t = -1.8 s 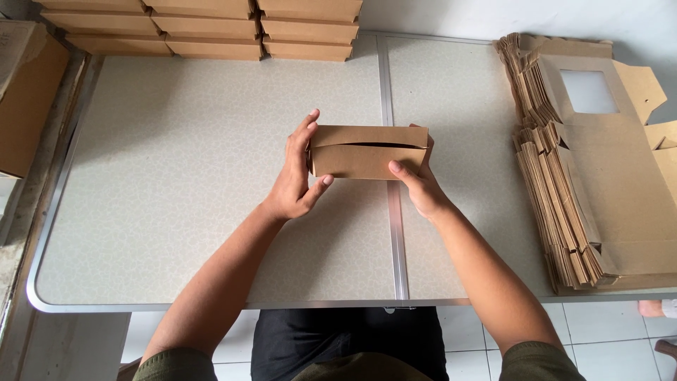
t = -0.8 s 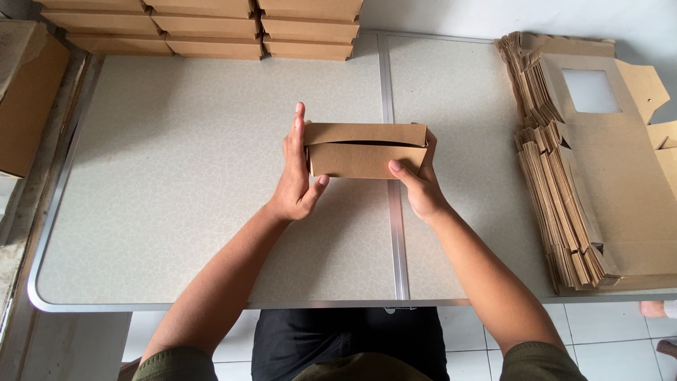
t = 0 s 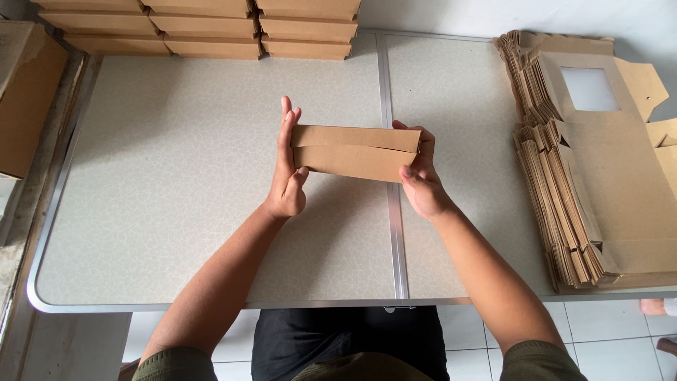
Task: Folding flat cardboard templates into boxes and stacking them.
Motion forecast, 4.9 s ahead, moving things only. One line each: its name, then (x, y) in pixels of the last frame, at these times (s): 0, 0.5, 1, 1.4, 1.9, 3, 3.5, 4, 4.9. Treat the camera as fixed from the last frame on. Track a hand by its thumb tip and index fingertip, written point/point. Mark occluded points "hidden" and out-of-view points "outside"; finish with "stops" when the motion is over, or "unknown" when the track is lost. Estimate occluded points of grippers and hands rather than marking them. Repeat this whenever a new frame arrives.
folded brown cardboard box: (355, 152) (356, 150) (356, 152) (361, 152) (357, 150) outside outside outside outside
left hand: (305, 163)/(292, 110) (306, 156)/(305, 111) (305, 158)/(303, 111) (312, 153)/(307, 115) (311, 163)/(294, 112) (294, 139)/(309, 115) (297, 143)/(317, 122) (298, 142)/(318, 124) (314, 141)/(323, 121)
right hand: (403, 167)/(412, 130) (407, 149)/(410, 121) (409, 155)/(403, 130) (393, 186)/(407, 131) (394, 187)/(406, 140) outside outside outside (471, 143)/(475, 122)

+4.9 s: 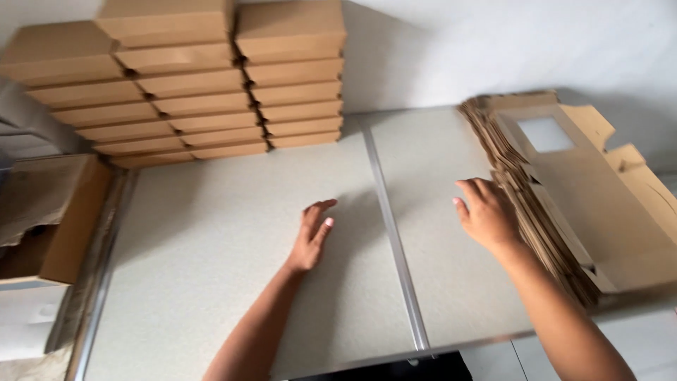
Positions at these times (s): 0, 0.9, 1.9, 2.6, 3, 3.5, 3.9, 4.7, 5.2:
cardboard box template with window: (585, 193) (606, 195) (586, 186) (443, 236) (394, 260) (384, 253) (387, 252) (385, 253) (384, 247)
left hand: (329, 220)/(334, 203) (340, 223)/(346, 216) (340, 228)/(349, 224) (348, 239)/(353, 229) (360, 260)/(362, 244) (342, 264)/(347, 243) (367, 304)/(370, 275) (366, 369)/(378, 331) (357, 328)/(358, 331)
right hand: (459, 200)/(457, 183) (551, 240)/(578, 237) (559, 233)/(561, 246) (396, 276)/(401, 284) (334, 317)/(354, 317) (401, 350)/(395, 315) (446, 373)/(421, 323) (430, 370)/(417, 326) (420, 322)/(434, 323)

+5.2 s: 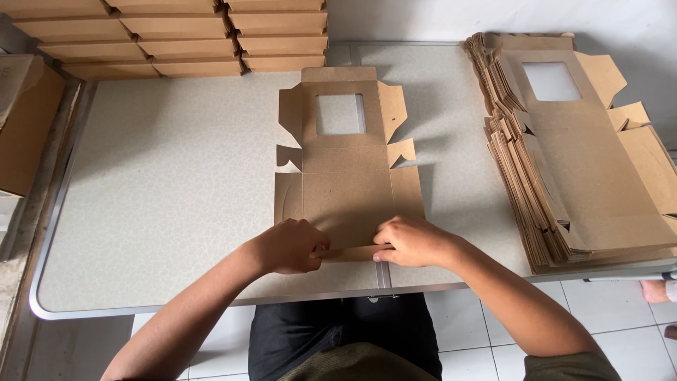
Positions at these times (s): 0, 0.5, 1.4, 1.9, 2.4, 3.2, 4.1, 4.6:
left hand: (314, 255)/(316, 258) (321, 262)/(314, 222) (346, 261)/(324, 233) (313, 268)/(313, 226) (314, 264)/(315, 227) (316, 267)/(316, 230) (317, 252)/(307, 252) (337, 239)/(347, 190)
right hand: (378, 254)/(392, 256) (374, 264)/(384, 227) (363, 264)/(367, 219) (390, 262)/(393, 226) (389, 265)/(392, 227) (398, 265)/(392, 227) (411, 224)/(419, 227) (427, 199)/(419, 195)

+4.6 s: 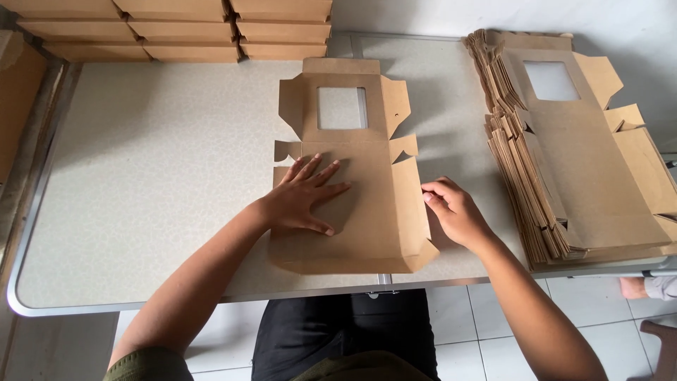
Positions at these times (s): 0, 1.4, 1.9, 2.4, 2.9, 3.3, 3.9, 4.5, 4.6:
cardboard box template with window: (347, 166) (341, 167) (341, 167) (340, 166) stops
left hand: (337, 235)/(347, 185) (346, 253)/(378, 221) (347, 252)/(377, 220) (348, 253)/(378, 218) (354, 267)/(376, 213) (345, 275)/(376, 213) (347, 267)/(379, 264) (257, 166)/(251, 170) (253, 173)/(243, 176)
right hand: (427, 196)/(419, 191) (389, 197)/(414, 173) (388, 183)/(413, 162) (398, 248)/(416, 207) (397, 267)/(401, 247) (396, 276)/(390, 264) (393, 258)/(412, 223) (339, 185)/(342, 183) (331, 179)/(334, 177)

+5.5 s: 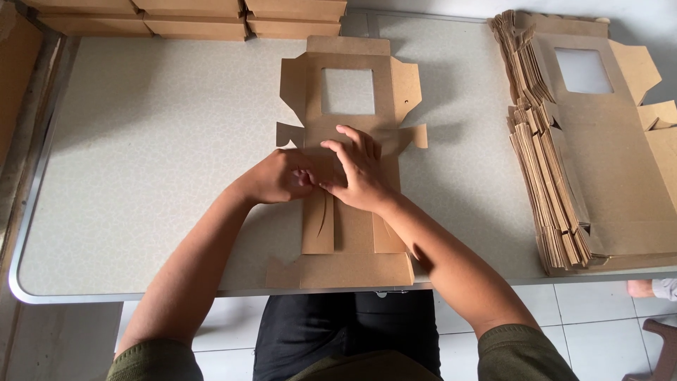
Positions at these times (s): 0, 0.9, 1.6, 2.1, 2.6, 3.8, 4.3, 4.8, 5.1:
left hand: (313, 190)/(315, 185) (299, 193)/(279, 200) (298, 246)/(276, 246) (296, 269)/(300, 279) (303, 273)/(291, 267) (366, 154)/(369, 142) (377, 146)/(374, 137) (389, 154)/(384, 131) (389, 164)/(382, 143)
right hand: (323, 183)/(324, 143) (320, 186)/(324, 153) (321, 184)/(325, 158) (322, 184)/(324, 160) (323, 185)/(325, 161) (422, 122)/(414, 125) (410, 140)/(412, 138) (400, 139)/(409, 133) (408, 125)/(417, 125)

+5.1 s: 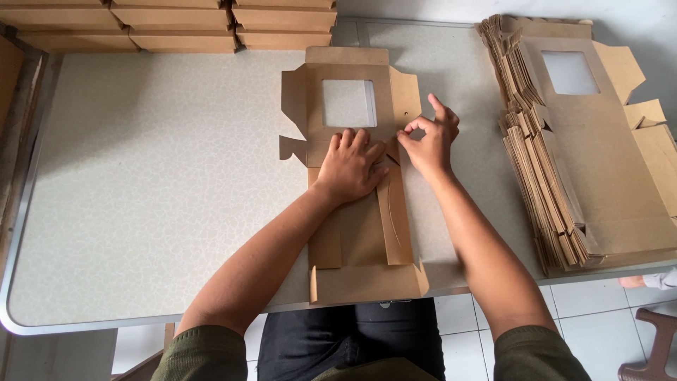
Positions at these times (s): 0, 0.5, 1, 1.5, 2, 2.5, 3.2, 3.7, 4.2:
left hand: (386, 173)/(378, 152) (387, 171)/(378, 152) (387, 170)/(380, 148) (389, 173)/(381, 147) (388, 171)/(380, 146) (389, 172)/(379, 147) (385, 173)/(380, 133) (386, 179)/(380, 137) (388, 180)/(380, 139)
right hand: (403, 133)/(411, 133) (406, 135)/(424, 111) (399, 143)/(410, 110) (402, 146)/(405, 141) (404, 149)/(409, 148) (403, 156)/(413, 144) (396, 155)/(394, 151) (398, 136)/(394, 134) (398, 102)/(402, 101)

